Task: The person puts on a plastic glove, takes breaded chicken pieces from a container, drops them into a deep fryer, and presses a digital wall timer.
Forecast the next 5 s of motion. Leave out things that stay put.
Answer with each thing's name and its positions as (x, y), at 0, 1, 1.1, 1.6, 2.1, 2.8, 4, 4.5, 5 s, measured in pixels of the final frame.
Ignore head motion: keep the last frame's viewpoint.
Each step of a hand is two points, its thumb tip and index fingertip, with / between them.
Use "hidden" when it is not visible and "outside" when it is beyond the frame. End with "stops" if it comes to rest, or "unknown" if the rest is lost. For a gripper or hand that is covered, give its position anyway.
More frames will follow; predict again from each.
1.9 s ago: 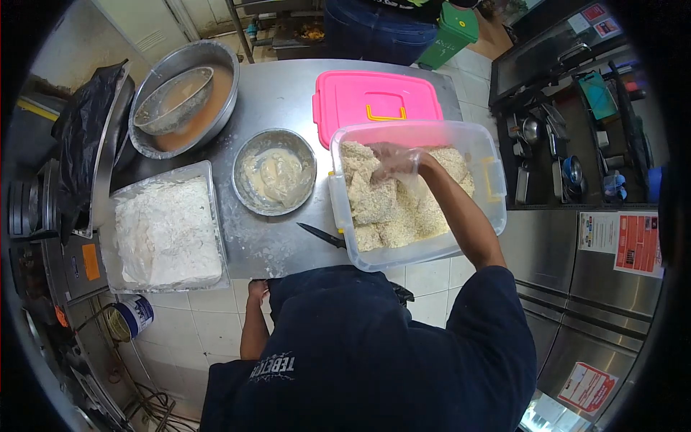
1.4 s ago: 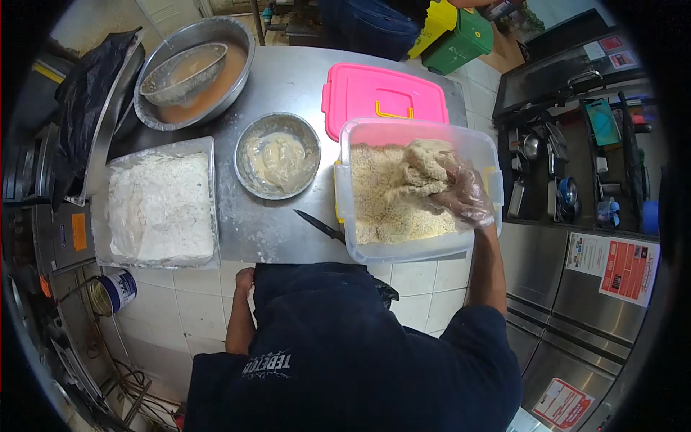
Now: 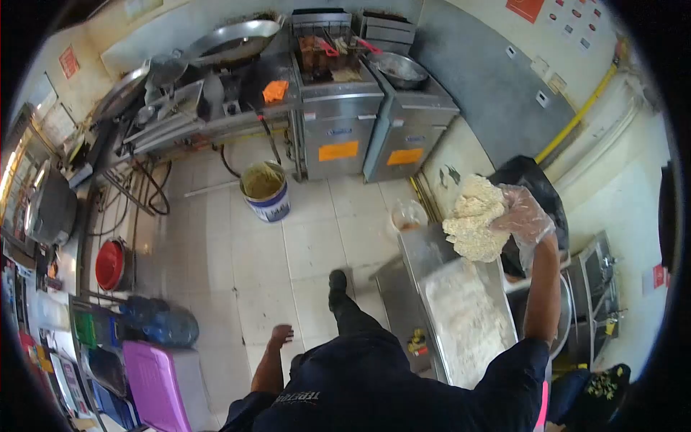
bunch of raw breaded chicken pieces: (476, 218) (355, 4) (352, 6) (341, 43) stops
left hand: (290, 326)/(292, 327) (269, 176)/(270, 180) (266, 163)/(268, 169) (288, 148)/(290, 152) (281, 151)/(283, 156) (321, 170)/(318, 170) (331, 383)/(331, 379) (317, 405)/(319, 402) (256, 358)/(261, 360)
right hand: (492, 230)/(487, 204) outside outside (351, 33)/(354, 34) (393, 20)/(395, 20) (395, 197)/(397, 204) (222, 344)/(222, 341) (242, 335)/(241, 329) (327, 254)/(330, 255)

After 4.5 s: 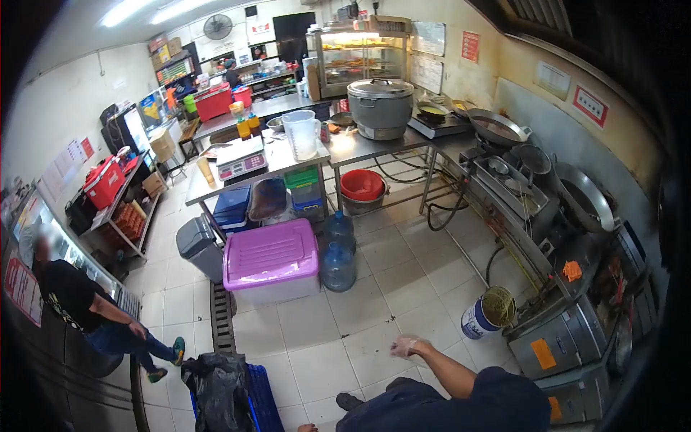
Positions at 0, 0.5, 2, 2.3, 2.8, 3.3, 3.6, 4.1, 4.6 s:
bunch of raw breaded chicken pieces: (624, 287) (624, 287) (624, 287) (624, 287) (624, 287) (628, 286) (623, 291) (605, 304) (604, 307)
wire fryer basket with red handle: (625, 287) (625, 287) (625, 287) (625, 287) (625, 287) (629, 286) (626, 291) (609, 301) (614, 302)
left hand: (313, 419)/(316, 420) (357, 364)/(355, 369) (453, 286)/(450, 290) (476, 287)/(473, 291) (523, 303)/(520, 307) (533, 313)/(531, 316) (526, 314)/(526, 314) (529, 312)/(527, 313) (523, 318)/(522, 314)
right hand: (392, 356)/(394, 352) (462, 393)/(461, 395) (528, 352)/(524, 352) (592, 326)/(589, 327) (643, 291)/(645, 297) (637, 302)/(637, 310) (622, 323)/(622, 326) (607, 326)/(605, 329) (615, 314)/(615, 318)

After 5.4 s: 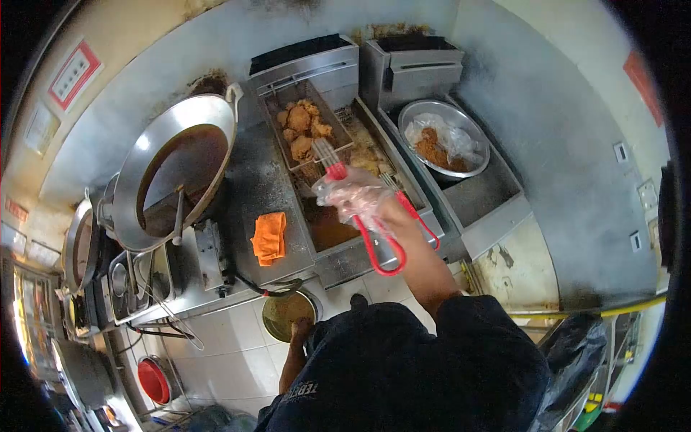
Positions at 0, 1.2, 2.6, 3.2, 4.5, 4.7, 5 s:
wire fryer basket with red handle: (306, 126) (454, 140) (408, 99) (301, 125) hidden hidden hidden
batch of golden fried chicken: (303, 127) (457, 138) (445, 149) (445, 149) (445, 149) (445, 149) hidden
left hand: (314, 327)/(313, 323) (316, 317)/(315, 319) (316, 319)/(313, 319) (306, 331)/(307, 332) outside outside outside
right hand: (325, 196)/(331, 191) (521, 181)/(522, 177) (537, 215)/(519, 209) (330, 190)/(337, 184) outside outside outside

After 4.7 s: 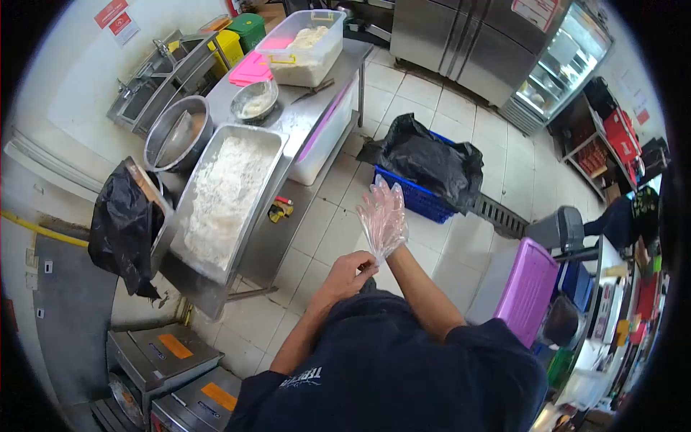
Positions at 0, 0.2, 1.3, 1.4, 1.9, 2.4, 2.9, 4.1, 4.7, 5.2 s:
bunch of raw breaded chicken pieces: hidden hidden (301, 43) (303, 47) (311, 46) (292, 34) (300, 54) (292, 42) (286, 52) (286, 48)
left hand: (375, 268)/(373, 265) (356, 207)/(356, 203) (318, 172)/(321, 173) (323, 171)/(328, 172) (327, 161)/(329, 162) stops
right hand: (397, 194)/(382, 182) (379, 133)/(370, 127) (311, 45)/(300, 44) (311, 49)/(298, 48) (316, 43)/(305, 44) (298, 33)/(291, 34) (299, 51)/(291, 55) (294, 41)/(278, 47) (290, 47)/(276, 57) (291, 42)/(278, 49)

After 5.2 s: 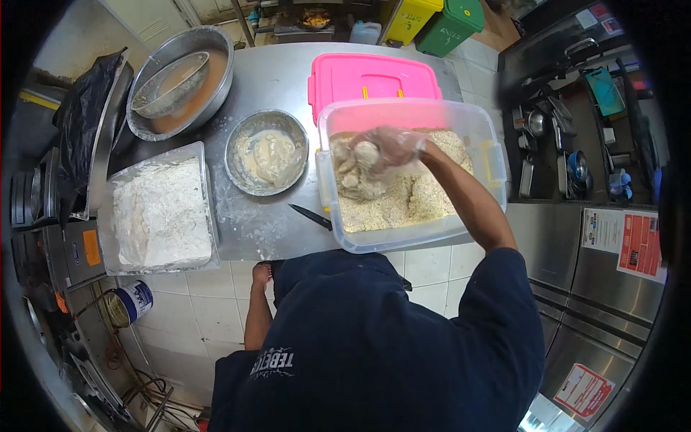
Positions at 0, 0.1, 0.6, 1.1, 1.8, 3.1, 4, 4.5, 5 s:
bunch of raw breaded chicken pieces: (361, 171) (378, 170) (434, 161) (459, 193) (428, 198) (419, 160) (55, 313) (21, 280) (18, 280)
left hand: (268, 264)/(271, 263) (268, 265)/(271, 264) (267, 260)/(270, 260) (267, 258)/(270, 261) (267, 260)/(270, 263) (239, 314)/(243, 312) (178, 356)/(180, 353) (139, 332)/(141, 329) (98, 334)/(101, 332)
right hand: (380, 173)/(357, 151) (394, 176)/(371, 152) (458, 187)/(450, 146) (471, 196)/(456, 173) (424, 201)/(430, 193) (434, 204)/(417, 156) (44, 318)/(45, 317) unknown

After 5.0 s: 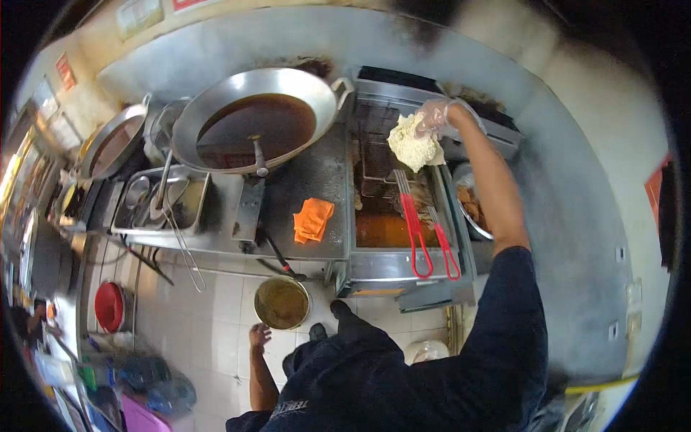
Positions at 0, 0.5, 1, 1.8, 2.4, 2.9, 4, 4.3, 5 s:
bunch of raw breaded chicken pieces: (415, 143) (374, 133) hidden hidden hidden hidden hidden hidden hidden
left hand: (264, 327)/(267, 327) (303, 382)/(304, 380) outside outside outside outside outside stops
right hand: (421, 138)/(422, 132) (366, 104)/(370, 105) outside/(176, 426) outside unknown

